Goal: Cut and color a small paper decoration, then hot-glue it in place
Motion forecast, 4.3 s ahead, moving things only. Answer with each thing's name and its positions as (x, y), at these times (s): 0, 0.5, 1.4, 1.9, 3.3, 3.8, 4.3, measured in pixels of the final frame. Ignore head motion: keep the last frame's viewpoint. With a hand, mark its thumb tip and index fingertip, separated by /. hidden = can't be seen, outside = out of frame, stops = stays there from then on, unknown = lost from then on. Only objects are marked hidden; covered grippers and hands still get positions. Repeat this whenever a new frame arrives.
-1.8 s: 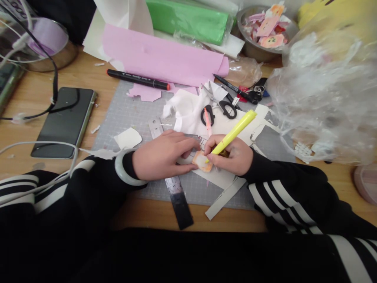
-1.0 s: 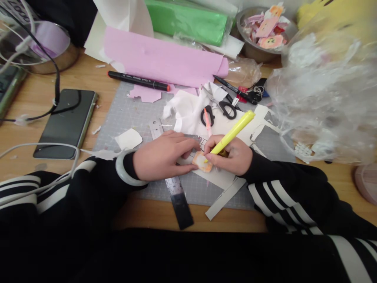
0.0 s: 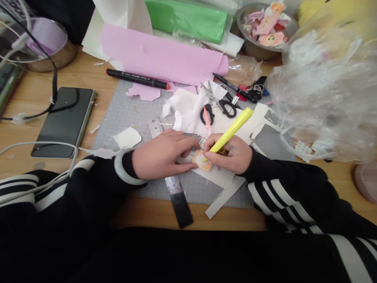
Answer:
yellow highlighter: (230, 132) (231, 132) (231, 132) (226, 131) (182, 150) (182, 152) (183, 167)
left hand: (195, 165)/(196, 154) (195, 164)/(196, 154) (196, 164)/(196, 154) (198, 166)/(197, 155) (193, 151)/(174, 163) (196, 156)/(186, 167) (198, 168)/(187, 172)
right hand: (204, 155)/(207, 156) (204, 156)/(207, 156) (204, 155)/(208, 156) (205, 155)/(211, 161) (213, 146)/(203, 161) (201, 157)/(202, 169) (205, 163)/(201, 168)

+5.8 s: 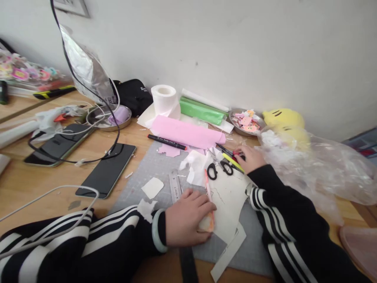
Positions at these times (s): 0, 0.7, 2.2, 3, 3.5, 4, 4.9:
thin black pen: (229, 153) hidden (252, 212) (242, 227) (243, 221) (243, 222) (242, 216)
small orange-edged paper cutout: (206, 222) (204, 214) (203, 217) stops
left hand: (211, 238)/(214, 212) (207, 225)/(210, 211) (208, 226)/(210, 211) (206, 225)/(208, 217) (201, 227)/(208, 215) (204, 224)/(209, 214) (206, 226)/(210, 214)

